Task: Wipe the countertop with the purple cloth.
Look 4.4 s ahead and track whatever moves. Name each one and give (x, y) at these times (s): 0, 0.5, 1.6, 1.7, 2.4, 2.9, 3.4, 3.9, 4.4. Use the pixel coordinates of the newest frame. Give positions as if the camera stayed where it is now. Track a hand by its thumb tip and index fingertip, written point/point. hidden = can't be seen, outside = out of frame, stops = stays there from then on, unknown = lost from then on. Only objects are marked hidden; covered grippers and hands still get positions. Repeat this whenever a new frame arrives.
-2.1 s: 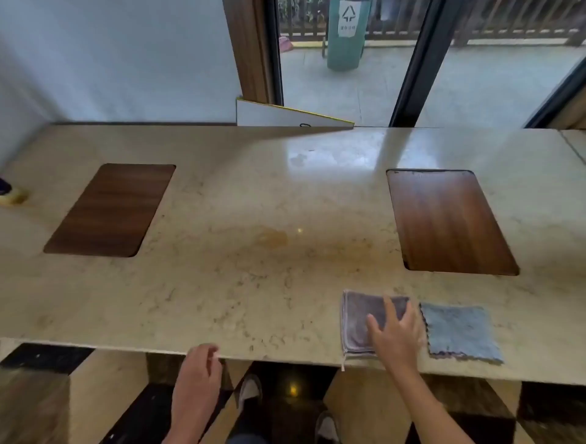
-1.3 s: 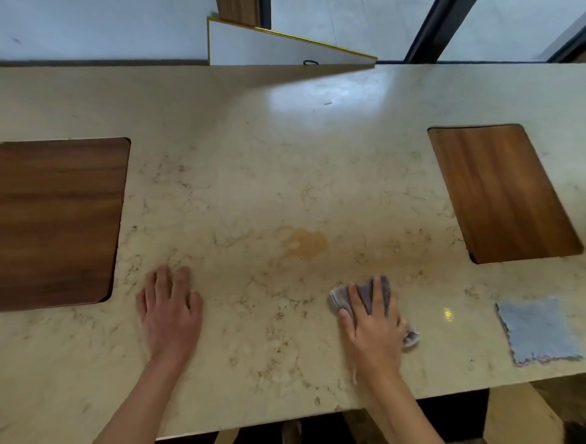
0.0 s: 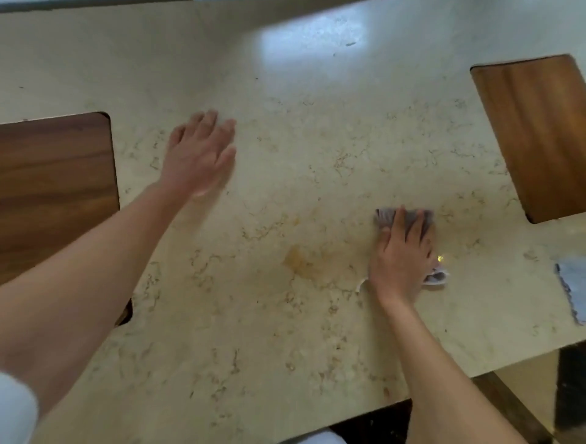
purple cloth: (408, 245) (380, 267) (301, 324) (395, 294) (461, 262) (251, 302) (275, 316) (339, 253) (400, 210)
left hand: (230, 150)/(228, 125) (230, 149)/(229, 124) (194, 210)/(194, 181) (195, 209)/(195, 180) (239, 327)/(218, 299) (227, 379)/(199, 358) (223, 384)/(201, 358) (331, 339)/(302, 317) (349, 332)/(319, 312)
right hand: (390, 233)/(406, 215) (358, 255)/(375, 234) (280, 335)/(278, 302) (367, 282)/(377, 255) (435, 250)/(441, 226) (239, 335)/(222, 317) (263, 350)/(241, 331) (325, 274)/(305, 254) (376, 223)/(363, 198)

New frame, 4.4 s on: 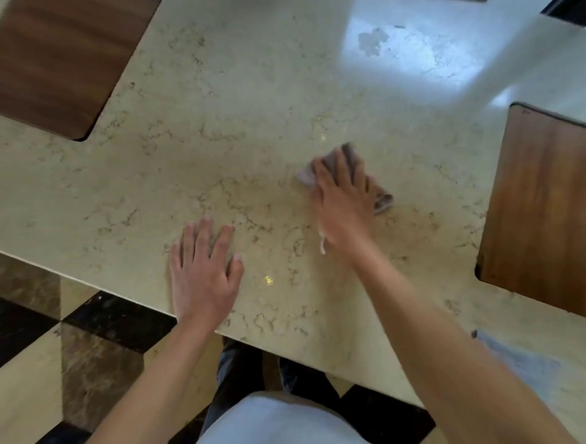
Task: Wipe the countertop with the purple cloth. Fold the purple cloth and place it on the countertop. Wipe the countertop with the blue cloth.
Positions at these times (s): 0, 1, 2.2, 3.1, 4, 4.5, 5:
purple cloth: (344, 185) (374, 318) (243, 283) (314, 295) (415, 348) (410, 347) (410, 347)
blue cloth: (525, 368) (525, 368) (525, 368) (525, 368) (525, 368) (491, 371) (501, 354)
left hand: (234, 257)/(222, 227) (117, 238)/(113, 210) (206, 247)/(211, 226) (273, 257)/(263, 263) (389, 291)/(381, 294) (503, 334)/(499, 330) (491, 321)/(498, 326)
right hand: (313, 181)/(319, 158) (353, 293)/(379, 277) (292, 267)/(303, 243) (390, 295)/(382, 287) (464, 315)/(464, 321) (560, 366)/(556, 353) (583, 360)/outside

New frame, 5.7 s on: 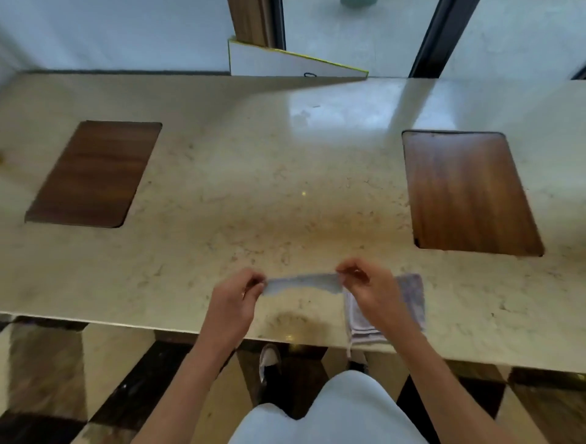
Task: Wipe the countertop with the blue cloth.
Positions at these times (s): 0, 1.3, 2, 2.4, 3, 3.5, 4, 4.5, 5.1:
blue cloth: (302, 283) (305, 311) (294, 322) (298, 315) (294, 303) (286, 296) (264, 305) (151, 287) (167, 261)
left hand: (259, 288)/(265, 284) (160, 285)/(162, 274) (127, 276)/(125, 257) (125, 276)/(123, 257) (127, 275)/(123, 255) (110, 271)/(113, 253) (100, 271)/(104, 252) (91, 269)/(94, 251) (95, 278)/(87, 259)
right hand: (346, 279)/(336, 274) (282, 289)/(310, 272) (266, 306)/(289, 283) (273, 290)/(309, 297) (272, 287)/(290, 267) (263, 283)/(279, 263) (239, 294)/(252, 271) (121, 282)/(125, 259) (140, 265)/(135, 250)

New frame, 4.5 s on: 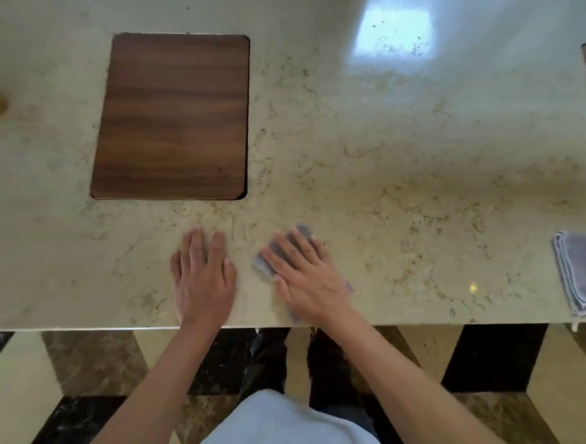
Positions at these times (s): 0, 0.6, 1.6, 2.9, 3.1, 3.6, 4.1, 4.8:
blue cloth: (300, 273) (309, 236) (330, 208) (431, 271) (472, 119) (493, 188) (520, 178) (563, 112)
left hand: (223, 258)/(214, 234) (238, 271)/(218, 246) (255, 266)/(235, 247) (327, 234)/(306, 211) (334, 228)/(310, 210) (429, 194)/(410, 172) (426, 194)/(409, 170) (437, 194)/(419, 171)
right hand: (278, 273)/(271, 241) (297, 248)/(277, 228) (320, 226)/(290, 202) (426, 292)/(399, 278) (459, 118)/(445, 96) (487, 198)/(460, 184) (515, 192)/(489, 180) (545, 110)/(547, 85)

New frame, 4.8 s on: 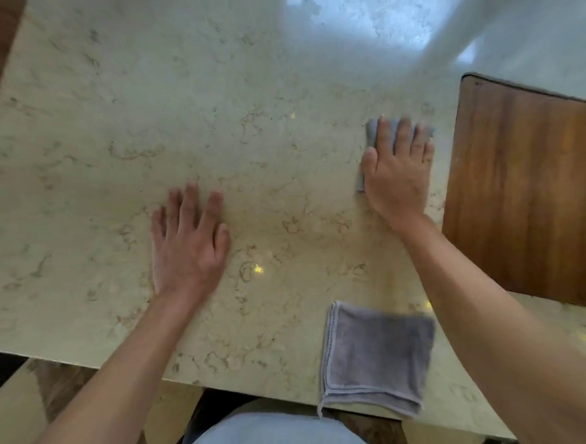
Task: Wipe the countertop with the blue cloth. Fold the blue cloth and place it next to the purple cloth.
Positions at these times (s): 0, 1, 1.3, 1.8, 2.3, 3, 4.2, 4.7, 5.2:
blue cloth: (396, 156) (146, 209) (199, 265) (202, 309) (178, 315) (171, 316) (443, 435) outside (484, 393)
left hand: (219, 225)/(208, 191) (60, 230)/(56, 194) (61, 230)/(58, 196) (64, 230)/(59, 195) (124, 323)/(129, 310) (125, 321)/(115, 329) (382, 404)/(394, 389) outside (454, 351)/(456, 353)
right hand: (373, 149)/(389, 117) (128, 215)/(138, 177) (182, 247)/(207, 215) (184, 288)/(225, 265) (192, 271)/(195, 251) (190, 255)/(189, 251) (514, 443)/(531, 435) outside (527, 363)/(524, 360)

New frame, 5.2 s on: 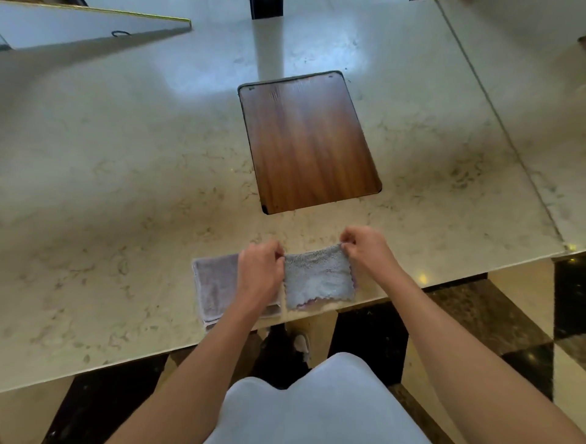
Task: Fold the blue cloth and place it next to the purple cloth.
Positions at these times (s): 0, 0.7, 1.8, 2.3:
left hand: (281, 255)/(283, 256) (290, 305)/(289, 302) (323, 286)/(306, 257) (323, 280)/(303, 247)
right hand: (343, 244)/(340, 243) (351, 285)/(360, 288) (335, 275)/(332, 244) (334, 273)/(335, 242)

